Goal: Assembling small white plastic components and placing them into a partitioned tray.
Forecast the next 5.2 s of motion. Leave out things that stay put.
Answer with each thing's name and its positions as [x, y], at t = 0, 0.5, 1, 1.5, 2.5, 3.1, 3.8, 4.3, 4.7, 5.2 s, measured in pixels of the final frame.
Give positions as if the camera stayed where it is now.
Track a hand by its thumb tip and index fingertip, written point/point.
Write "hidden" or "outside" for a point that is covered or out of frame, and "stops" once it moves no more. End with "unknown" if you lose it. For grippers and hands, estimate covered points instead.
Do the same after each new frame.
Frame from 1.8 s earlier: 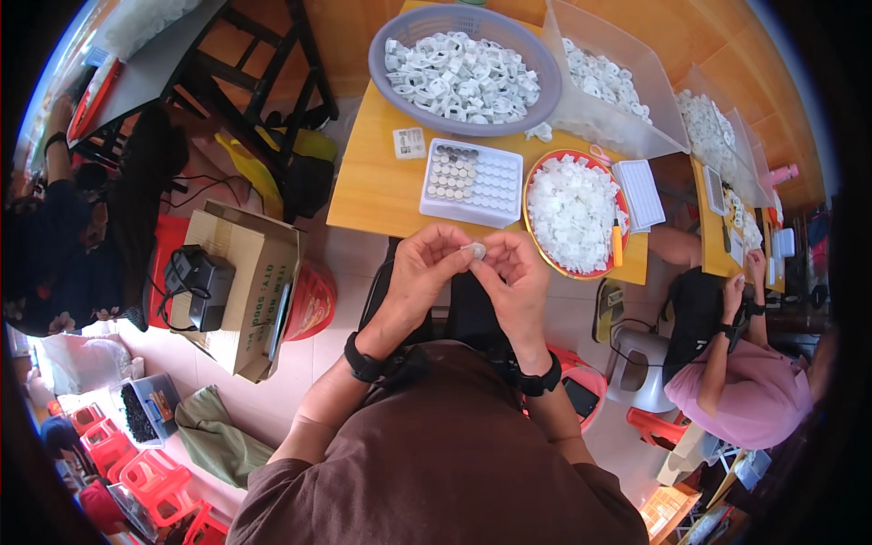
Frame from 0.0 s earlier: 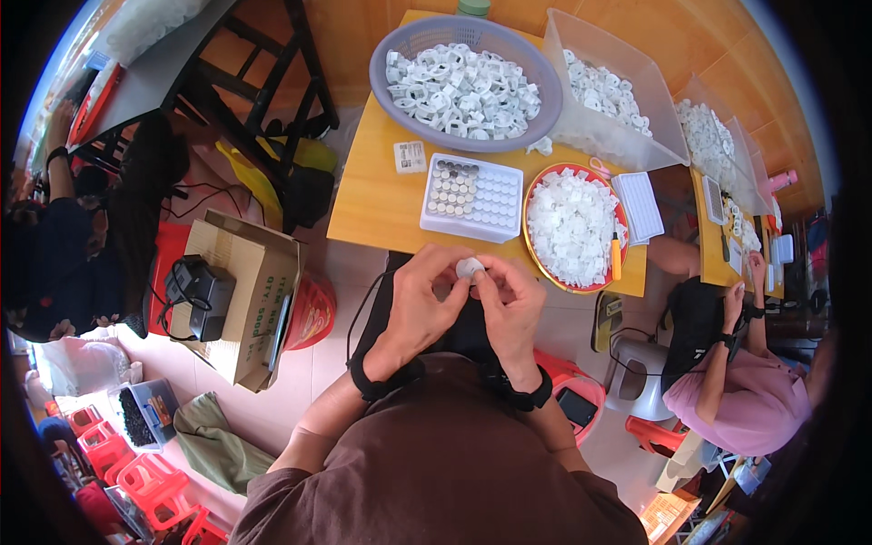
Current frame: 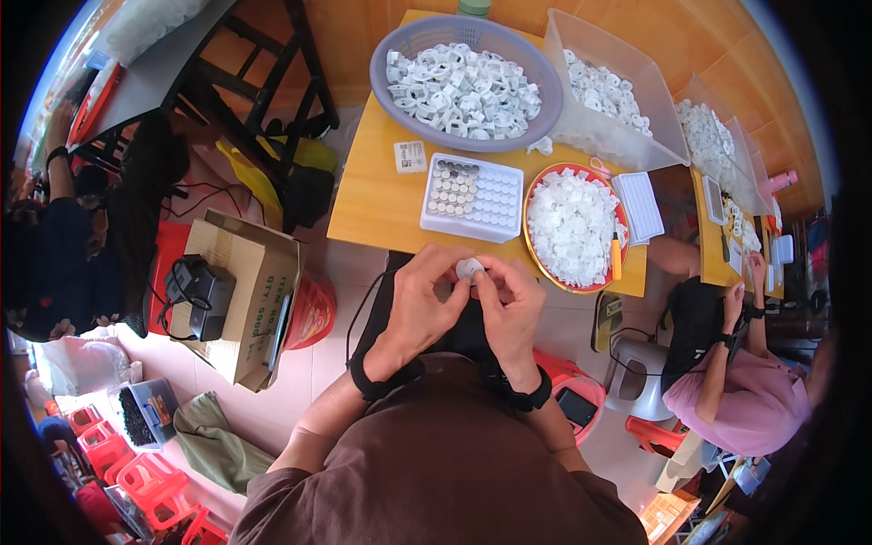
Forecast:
white round plastic light assembly: [469, 268] [475, 274] [468, 260] [453, 256] [503, 204] [469, 215] [461, 221] [555, 163] hidden hidden
left hand: [468, 277]/[471, 254] [465, 285]/[473, 257] [461, 271]/[470, 244] [443, 261]/[453, 244] [440, 241]/[441, 209] [457, 227]/[460, 203] [452, 230]/[459, 212] [444, 222]/[447, 198] [400, 204]/[401, 188] [433, 175]/[437, 159]
right hand: [479, 274]/[478, 260] [483, 278]/[482, 264] [480, 267]/[482, 256] [464, 263]/[466, 255] [517, 207]/[519, 201] [481, 232]/[489, 223] [464, 239]/[472, 236] [569, 173]/[571, 170] [555, 115]/[552, 104] [503, 132]/[501, 115]

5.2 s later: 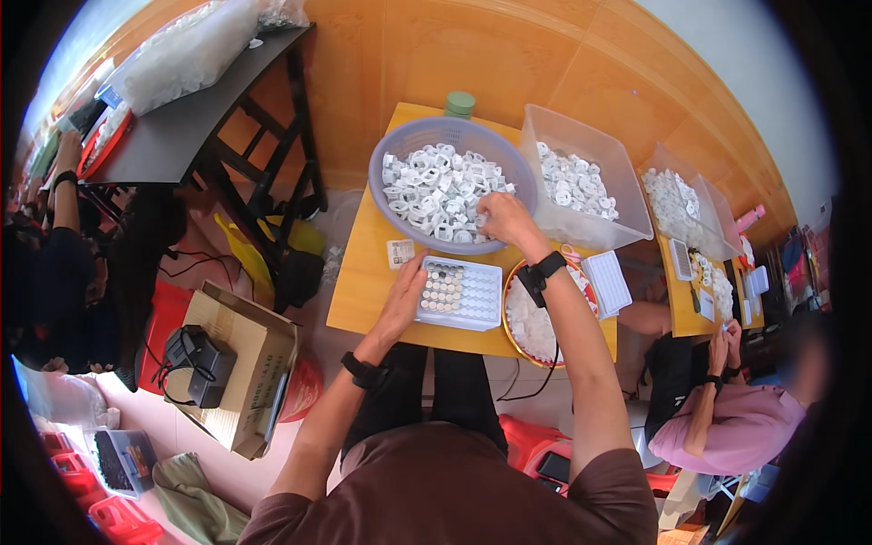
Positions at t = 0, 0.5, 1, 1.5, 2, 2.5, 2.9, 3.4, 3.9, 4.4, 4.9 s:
white round plastic housing: hidden hidden hidden hidden hidden hidden hidden hidden hidden [486, 211] [472, 314]
left hand: [424, 271]/[427, 255] [436, 290]/[426, 251] [455, 319]/[437, 259] [462, 324]/[445, 265] unknown
right hand: [485, 228]/[484, 212] [469, 271]/[464, 261] [448, 301]/[450, 265] unknown

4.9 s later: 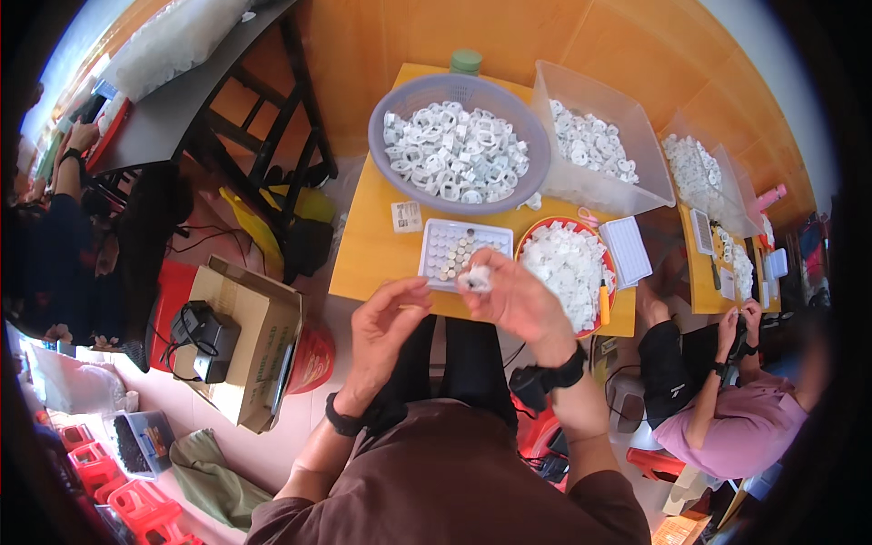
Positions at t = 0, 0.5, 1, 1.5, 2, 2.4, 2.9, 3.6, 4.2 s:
white round plastic housing: [477, 279] [444, 311] [450, 323] [434, 325] [429, 329] [428, 333] [429, 333] [440, 321] [454, 319]
left hand: [408, 298]/[420, 287] [439, 307]/[440, 299] [440, 332]/[446, 312] [419, 326]/[431, 314] [418, 328]/[429, 318] [416, 331]/[428, 321] [418, 331]/[428, 321] [423, 320]/[438, 309] [437, 313]/[453, 302]
right hand: [492, 270]/[477, 260] [462, 307]/[462, 300] [460, 327]/[463, 321] [509, 301]/[507, 297] [658, 264]/[666, 257] [490, 254]/[479, 230] [501, 266]/[488, 240] [506, 257]/[507, 253] [474, 320]/[475, 313]

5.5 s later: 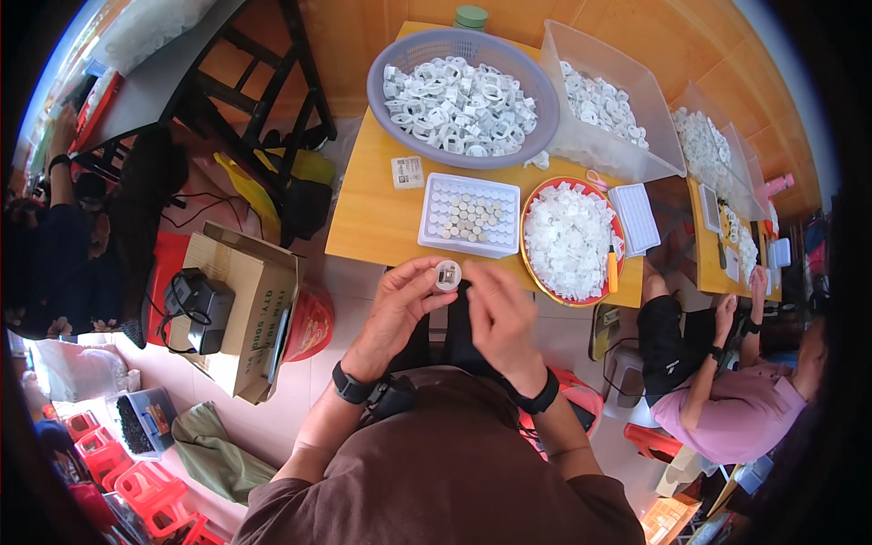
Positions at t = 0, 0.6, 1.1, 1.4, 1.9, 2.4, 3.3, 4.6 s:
white round plastic housing: [447, 275] [440, 274] [449, 275] [456, 275] [459, 278] [463, 275] [466, 288] hidden
left hand: [431, 271]/[445, 261] [422, 269]/[437, 259] [432, 272]/[446, 261] [445, 273]/[457, 259] [449, 280]/[458, 265] [454, 273]/[465, 260] [458, 289]/[469, 278] unknown
right hand: [482, 286]/[475, 266] [496, 225]/[499, 221] [481, 271]/[483, 264] [474, 281]/[475, 274] [472, 287]/[470, 276] [476, 277]/[478, 271] [469, 289]/[481, 274] [573, 259]/[576, 249]

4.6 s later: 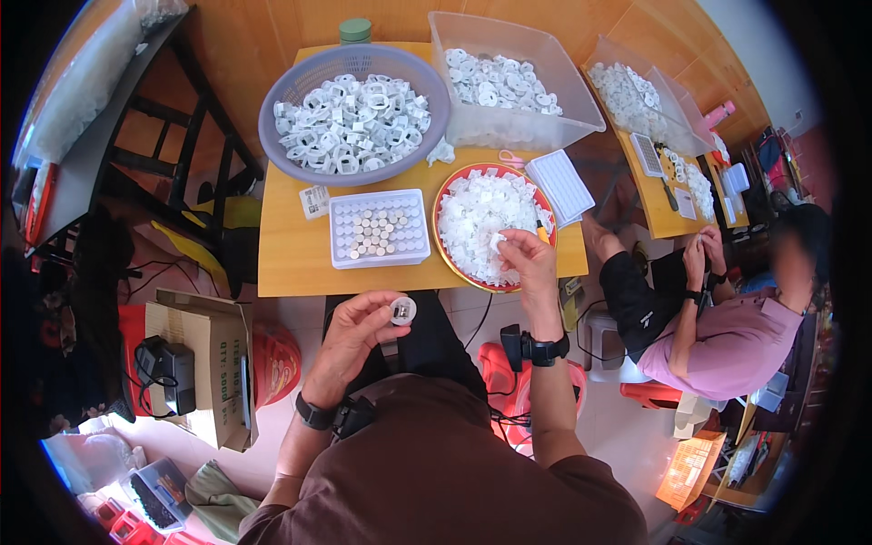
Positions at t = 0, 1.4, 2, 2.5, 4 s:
white round plastic housing: hidden hidden [400, 314] [373, 305] [384, 304]
small white plastic cap: [497, 243] [486, 263] [482, 261] [392, 303] [385, 301]
right hand: [499, 246]/[500, 234] [488, 272]/[490, 259] [487, 259]/[477, 245] [398, 304]/[394, 292] [394, 306]/[395, 294]

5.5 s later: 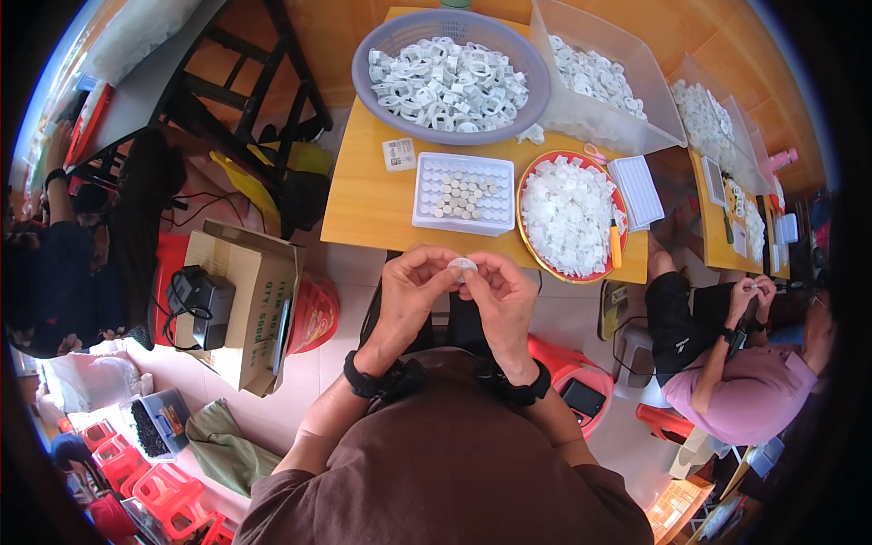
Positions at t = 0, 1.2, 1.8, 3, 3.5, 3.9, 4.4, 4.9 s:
left hand: [458, 269]/[459, 260] [460, 283]/[466, 254] [464, 280]/[469, 257] [416, 269]/[428, 255] [443, 271]/[451, 267] [452, 295]/[464, 289] [450, 302]/[462, 296] [440, 294]/[453, 286]
right hand: [467, 273]/[467, 261] [478, 277]/[475, 259] [483, 274]/[480, 262] [541, 198]/[533, 180] [322, 473]/[326, 476] [339, 488]/[331, 478] [335, 481]/[331, 472] [338, 478]/[351, 463]

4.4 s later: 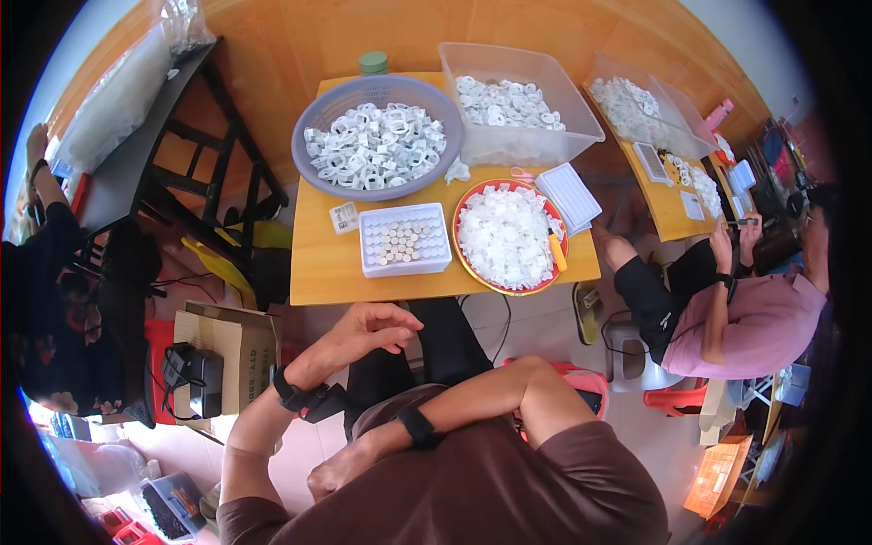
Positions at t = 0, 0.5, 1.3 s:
left hand: [407, 334]/[418, 327] [395, 328]/[407, 319] [153, 387]/[178, 362]
right hand: [340, 515]/[337, 511] [341, 510]/[353, 498] [373, 389]/[372, 384]

